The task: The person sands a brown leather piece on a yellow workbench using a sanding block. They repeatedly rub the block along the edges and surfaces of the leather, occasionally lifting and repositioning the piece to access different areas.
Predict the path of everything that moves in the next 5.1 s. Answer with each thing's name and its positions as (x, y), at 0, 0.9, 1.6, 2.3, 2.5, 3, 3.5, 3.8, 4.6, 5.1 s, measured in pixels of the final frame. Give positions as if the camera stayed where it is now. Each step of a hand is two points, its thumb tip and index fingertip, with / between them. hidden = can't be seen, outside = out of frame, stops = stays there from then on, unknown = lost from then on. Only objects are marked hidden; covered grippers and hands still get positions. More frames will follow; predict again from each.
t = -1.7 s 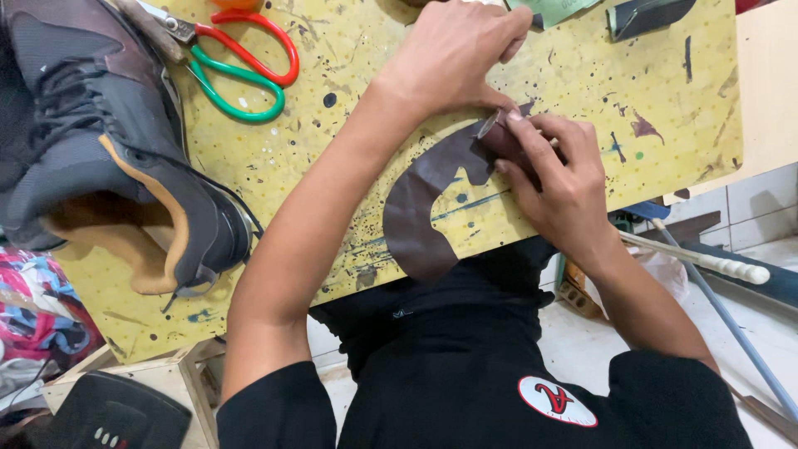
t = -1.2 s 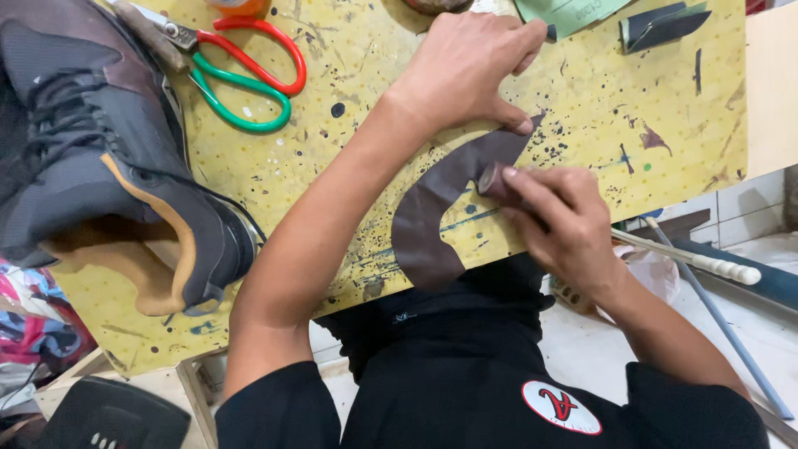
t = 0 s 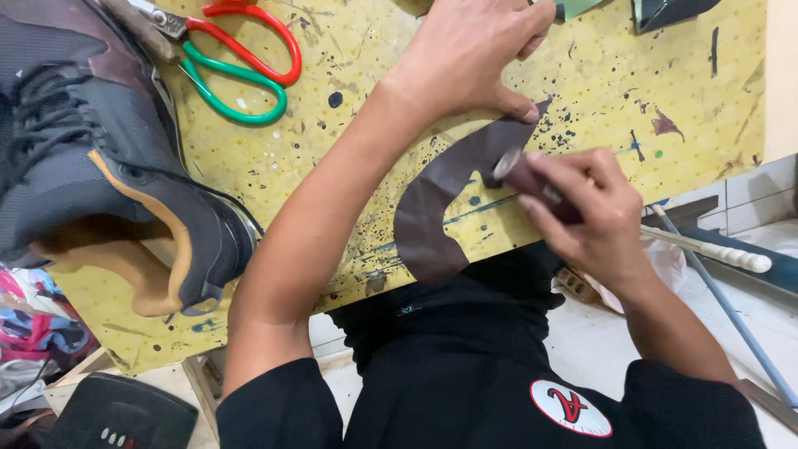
brown sandpaper roll: (531, 182) (477, 194) (469, 212) (466, 208) (532, 156) (510, 203) (526, 177) (531, 148) (496, 182) (455, 228)
left hand: (535, 121)/(512, 52) (535, 120)/(517, 48) (541, 117)/(517, 52) (539, 117)/(516, 52) (530, 105)/(517, 51) (537, 117)/(515, 53) (540, 92)/(512, 59) (497, 112)/(528, 68) (501, 115)/(529, 82) (506, 111)/(508, 114)
right hand: (523, 197)/(535, 153) (471, 211)/(480, 167) (464, 226)/(467, 186) (461, 226)/(462, 183) (523, 166)/(543, 119) (508, 217)/(504, 178) (515, 190)/(534, 144) (519, 152)/(538, 111) (489, 197)/(502, 153) (449, 243)/(451, 205)

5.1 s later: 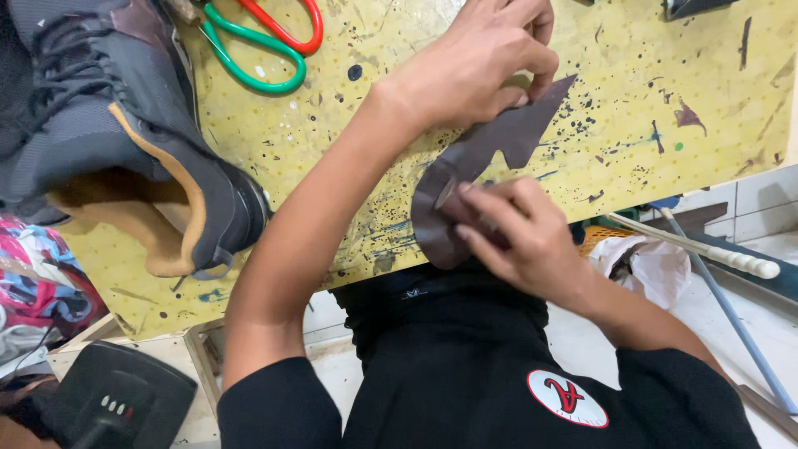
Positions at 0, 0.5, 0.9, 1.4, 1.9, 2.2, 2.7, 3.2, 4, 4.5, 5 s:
curved brown leather piece: (451, 172) (466, 183) (490, 191) (483, 193) (480, 194) (480, 196) (463, 188) (460, 186) (455, 181) (453, 181) (458, 186)
brown sandpaper roll: (469, 211) (594, 176) (559, 211) (528, 204) (526, 202) (535, 193) (543, 194) (563, 168) (478, 216) (472, 216) (518, 182)
left hand: (527, 95)/(529, 98) (471, 223)/(537, 143) (494, 220)/(536, 177) (468, 233)/(541, 154) (456, 244)/(543, 151) (455, 245)/(540, 149) (436, 233)/(519, 132) (436, 233)/(517, 133) (433, 228)/(517, 133) (439, 224)/(516, 128) (437, 232)/(518, 126)
right hand: (461, 226)/(466, 187) (585, 183)/(616, 135) (542, 221)/(567, 185) (515, 214)/(531, 183) (517, 213)/(531, 183) (528, 204)/(542, 172) (527, 205)/(493, 191) (566, 180)/(527, 163) (481, 224)/(467, 205) (471, 229)/(461, 203) (507, 193)/(511, 163)

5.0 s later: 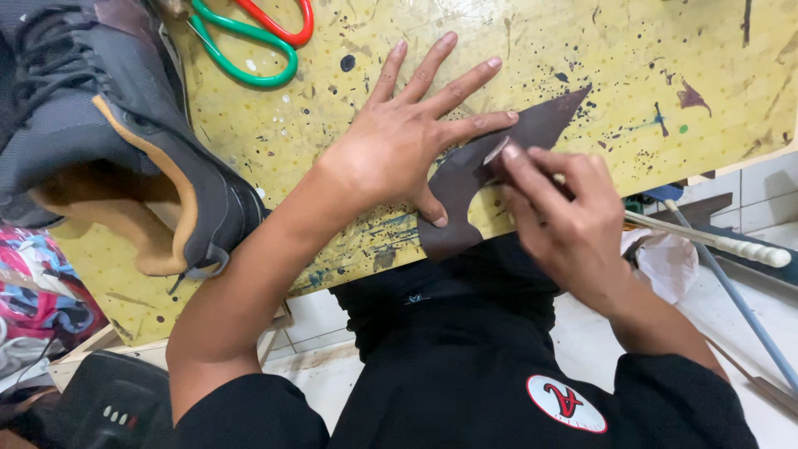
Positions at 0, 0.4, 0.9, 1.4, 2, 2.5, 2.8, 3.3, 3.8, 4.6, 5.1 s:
curved brown leather piece: (456, 177) (455, 173) (455, 177) (458, 178) (464, 179) (498, 154) (523, 259) (477, 261) (469, 246) (493, 240) (489, 240)
brown sandpaper roll: (517, 168) (488, 207) (502, 188) (518, 175) (624, 142) (604, 150) (591, 174) (543, 215) (535, 227) (555, 190) (534, 192)
left hand: (436, 226)/(515, 112) (434, 223)/(514, 114) (433, 224)/(515, 113) (434, 226)/(516, 113) (439, 224)/(516, 116) (480, 187)/(462, 175) (523, 308)/(506, 294) (512, 309)/(511, 299) (519, 296)/(528, 282) (511, 260)/(512, 207) (509, 270)/(500, 222)
right hand: (507, 182)/(509, 148) (485, 219)/(475, 192) (503, 201)/(493, 173) (513, 189)/(513, 157) (606, 151)/(583, 148) (557, 165)/(563, 139) (604, 218)/(557, 182) (514, 278)/(515, 268) (513, 293)/(511, 284) (538, 247)/(524, 247) (535, 240)/(523, 259)

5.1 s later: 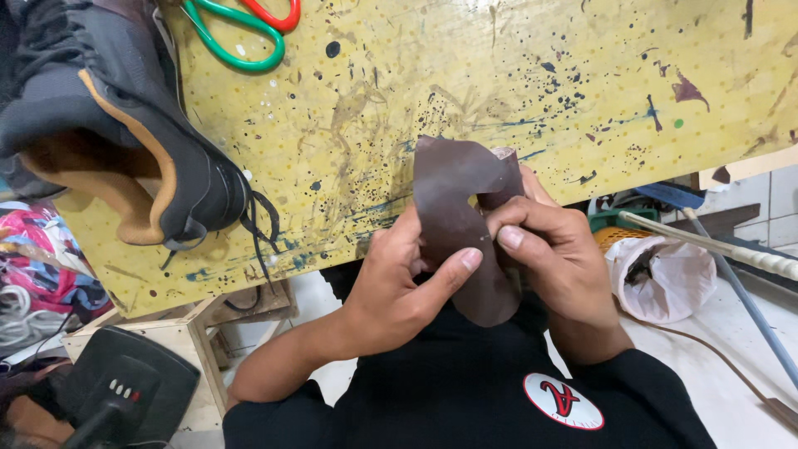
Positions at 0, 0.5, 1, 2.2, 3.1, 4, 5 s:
curved brown leather piece: (456, 224) (462, 218) (511, 134) (533, 87) (520, 122) (515, 122) (512, 127)
brown sandpaper roll: (504, 178) (517, 195) (615, 83) (523, 136) (431, 198) (418, 175) (403, 208)
left hand: (473, 254)/(469, 207) (438, 207)/(401, 151) (442, 235)/(409, 187) (416, 184)/(393, 126) (408, 249)/(395, 212) (409, 256)/(397, 219) (405, 246)/(394, 219)
right hand: (501, 226)/(493, 247) (502, 258)/(515, 251) (540, 130)/(554, 99) (508, 156)/(509, 97) (433, 217)/(430, 181) (412, 185)/(415, 159) (401, 223)/(384, 201)

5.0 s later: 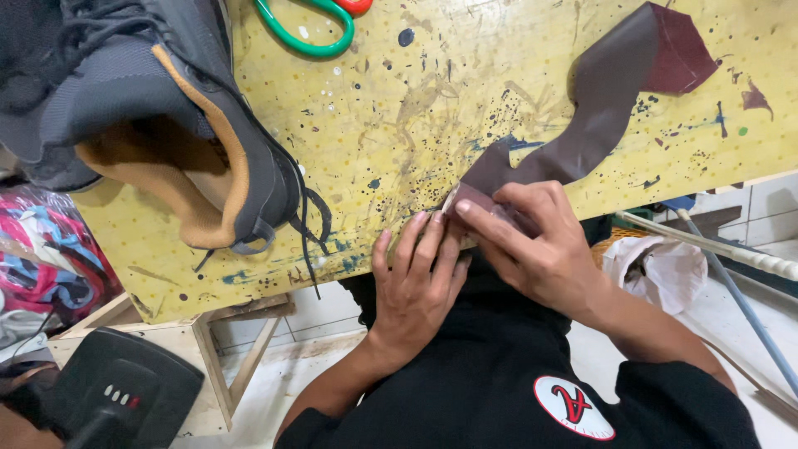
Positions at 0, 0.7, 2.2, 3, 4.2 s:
curved brown leather piece: (596, 130) (600, 131) (603, 131) (614, 125) (611, 116)
brown sandpaper roll: (481, 211) (473, 197) (484, 207) (553, 188) (533, 165)
left hand: (466, 250)/(457, 221) (458, 251)/(458, 221) (449, 256)/(458, 221) (494, 237)/(498, 206) (496, 238)/(497, 201)
right hand: (475, 226)/(463, 204) (479, 213)/(474, 179) (488, 225)/(473, 201) (545, 209)/(570, 168) (531, 189)/(532, 154)

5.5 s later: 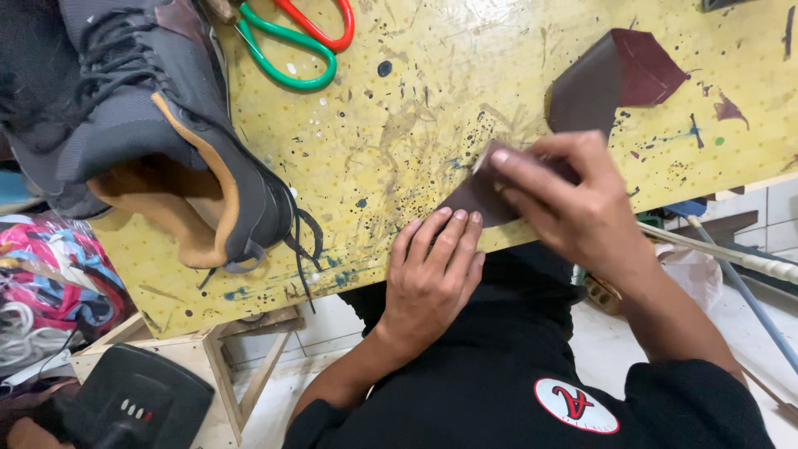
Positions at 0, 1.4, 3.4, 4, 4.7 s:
curved brown leather piece: (580, 115) (581, 115) (584, 154) (583, 154) (577, 151)
brown sandpaper roll: (511, 168) (514, 181) hidden (760, 313) (516, 215)
left hand: (478, 246)/(478, 217) (483, 245)/(478, 218) (497, 244)/(483, 213) (560, 264)/(557, 224) (504, 256)/(495, 229)
right hand: (512, 189)/(503, 154) (520, 198)/(494, 175) unknown

